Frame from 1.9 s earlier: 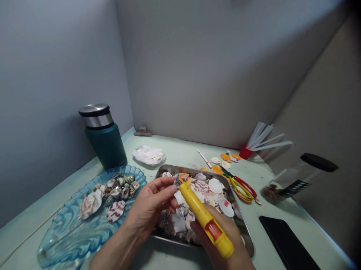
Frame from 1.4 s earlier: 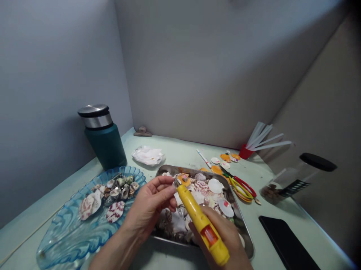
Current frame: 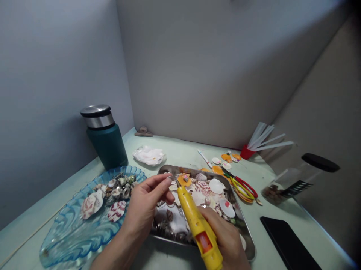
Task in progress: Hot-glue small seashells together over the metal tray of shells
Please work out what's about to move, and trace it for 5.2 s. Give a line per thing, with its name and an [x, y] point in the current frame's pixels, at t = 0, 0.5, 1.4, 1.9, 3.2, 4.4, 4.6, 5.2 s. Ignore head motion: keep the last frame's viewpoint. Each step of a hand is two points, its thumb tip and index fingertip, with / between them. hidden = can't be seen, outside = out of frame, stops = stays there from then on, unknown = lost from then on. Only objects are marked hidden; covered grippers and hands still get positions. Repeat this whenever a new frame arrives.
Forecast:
yellow hot glue gun: [198, 225] [239, 218] [221, 215] [219, 212] [204, 218] [204, 223] [204, 224] [237, 219]
small white seashell piece: [172, 178] [196, 205] [197, 209] [197, 211] [173, 181] [173, 180] [173, 180] [193, 202]
left hand: [172, 179]/[173, 175] [195, 206]/[195, 202] [200, 212]/[196, 207] [201, 216]/[198, 211] [175, 183]/[171, 181] [175, 184]/[173, 177] [174, 183]/[173, 178] [193, 202]/[190, 199]
right hand: [197, 230]/[191, 216] [208, 212]/[212, 203] [207, 215]/[204, 208] [205, 215]/[204, 208] [196, 221]/[190, 212] [195, 225]/[191, 213] [195, 225]/[191, 213] [207, 212]/[210, 204]

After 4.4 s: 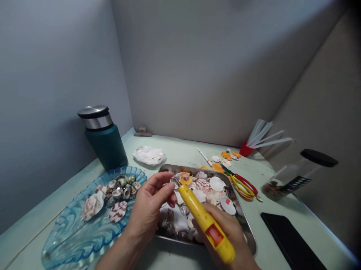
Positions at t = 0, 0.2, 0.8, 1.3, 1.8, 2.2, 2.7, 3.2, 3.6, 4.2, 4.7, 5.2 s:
yellow hot glue gun: [205, 221] [205, 222] [238, 216] [226, 214] [225, 213] [225, 212] [226, 212] [206, 220] [207, 218] [204, 222] stops
small white seashell piece: [174, 179] [173, 179] [194, 200] [199, 208] [199, 208] [198, 208] [190, 196] [171, 177] stops
left hand: [175, 183]/[173, 176] [175, 182]/[173, 177] [194, 201]/[190, 197] [201, 211]/[198, 206] [202, 211]/[196, 206] [202, 212]/[197, 207] [192, 198]/[186, 194] [173, 181]/[169, 176] [175, 183]/[170, 177] stops
right hand: [197, 223]/[192, 212] [196, 223]/[192, 212] [208, 210]/[210, 202] [207, 211]/[207, 204] [205, 211]/[207, 204] [204, 210]/[207, 204] [206, 211]/[207, 205] [196, 222]/[192, 213] [197, 220]/[193, 211] [197, 227]/[193, 211] stops

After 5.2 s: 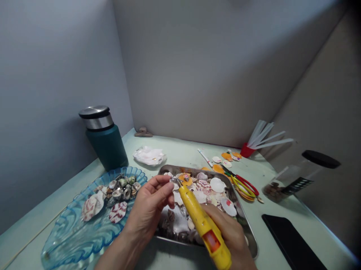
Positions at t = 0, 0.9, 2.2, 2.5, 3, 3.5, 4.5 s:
yellow hot glue gun: [203, 225] [202, 226] [202, 226] [222, 214] [229, 209] [223, 213] [226, 208]
small white seashell piece: [173, 179] [172, 179] [171, 178] [175, 182] [198, 207] stops
left hand: [175, 183]/[171, 179] [175, 183]/[171, 179] [173, 181]/[170, 177] [178, 185]/[175, 182] [199, 209]/[193, 204] [203, 213]/[196, 208] [201, 213]/[195, 208]
right hand: [199, 228]/[194, 213] [198, 230]/[194, 214] [199, 229]/[194, 213] [203, 214]/[201, 205] [206, 210]/[207, 205] [207, 213]/[207, 208] [205, 209]/[206, 200]

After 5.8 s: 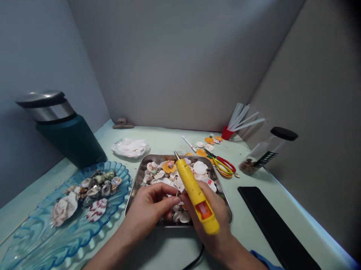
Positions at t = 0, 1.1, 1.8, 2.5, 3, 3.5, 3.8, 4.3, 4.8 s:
yellow hot glue gun: [197, 195] [209, 184] [206, 182] [203, 186] [205, 184] [203, 183] [201, 184] [205, 178] [204, 180]
small white seashell piece: [178, 193] [170, 185] [93, 215] hidden hidden hidden [135, 226] [180, 196] [176, 195]
left hand: [183, 198]/[178, 196] [171, 185]/[171, 181] [90, 219]/[99, 206] [46, 247]/[56, 242] [46, 245]/[56, 248] [48, 245]/[59, 247] [126, 232]/[133, 232] [179, 199]/[178, 197] [178, 197]/[174, 184]
right hand: [185, 196]/[184, 190] [188, 192]/[191, 186] [186, 193]/[190, 180] [182, 195]/[186, 185] [185, 196]/[188, 186] [186, 194]/[188, 184] [184, 197]/[186, 189] [186, 191]/[187, 185] [184, 195]/[182, 189]

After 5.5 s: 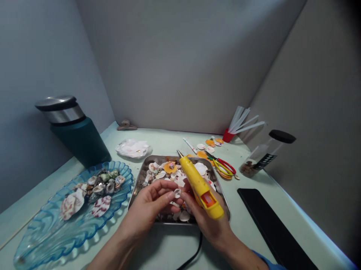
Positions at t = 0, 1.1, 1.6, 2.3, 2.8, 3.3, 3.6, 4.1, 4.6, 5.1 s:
yellow hot glue gun: [201, 187] [205, 195] [201, 199] [202, 192] [201, 194] [207, 197] [205, 206] [207, 202] [206, 196] [195, 191]
small white seashell piece: [177, 193] [179, 194] [176, 194] [177, 194] [177, 194] [178, 192] [177, 193] [179, 194] [180, 194] [157, 176]
left hand: [177, 191]/[177, 188] [180, 193]/[179, 190] [182, 193]/[179, 188] [181, 195]/[180, 190] [182, 195]/[179, 184] [181, 194]/[177, 184] [182, 194]/[177, 186] [184, 195]/[179, 188] [181, 192]/[178, 187] [157, 175]/[153, 169]
right hand: [184, 192]/[184, 187] [185, 195]/[185, 188] [183, 196]/[183, 189] [186, 193]/[186, 187] [185, 196]/[185, 189] [188, 195]/[187, 186] [186, 197]/[186, 191] [188, 197]/[187, 188] [188, 194]/[188, 187] [182, 198]/[181, 196]

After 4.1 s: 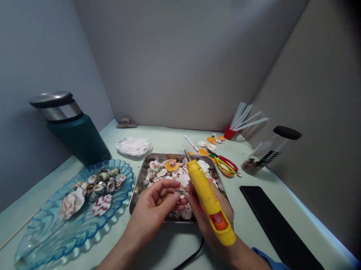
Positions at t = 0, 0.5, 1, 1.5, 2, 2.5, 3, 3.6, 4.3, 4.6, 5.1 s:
yellow hot glue gun: [210, 201] [209, 195] [198, 190] [190, 198] [195, 187] [192, 188] stops
small white seashell piece: [182, 193] [182, 193] [158, 175] [154, 173] [158, 172] [158, 172] [157, 172] [157, 172] [156, 174] [156, 175] [152, 175]
left hand: [186, 195]/[181, 187] [183, 191]/[180, 186] [158, 174]/[154, 168] [151, 178]/[149, 166] [154, 184]/[156, 167] [154, 182]/[158, 169] [151, 182]/[153, 167] [150, 183]/[158, 167] [151, 180]/[158, 175] [152, 182]/[157, 169] [149, 177]/[150, 169]
right hand: [190, 196]/[190, 187] [190, 193]/[190, 186] [184, 197]/[183, 195] [180, 206]/[178, 204] [184, 205]/[180, 197] [183, 205]/[180, 198] [182, 205]/[179, 197] [183, 204]/[178, 197] [184, 203]/[179, 199] stops

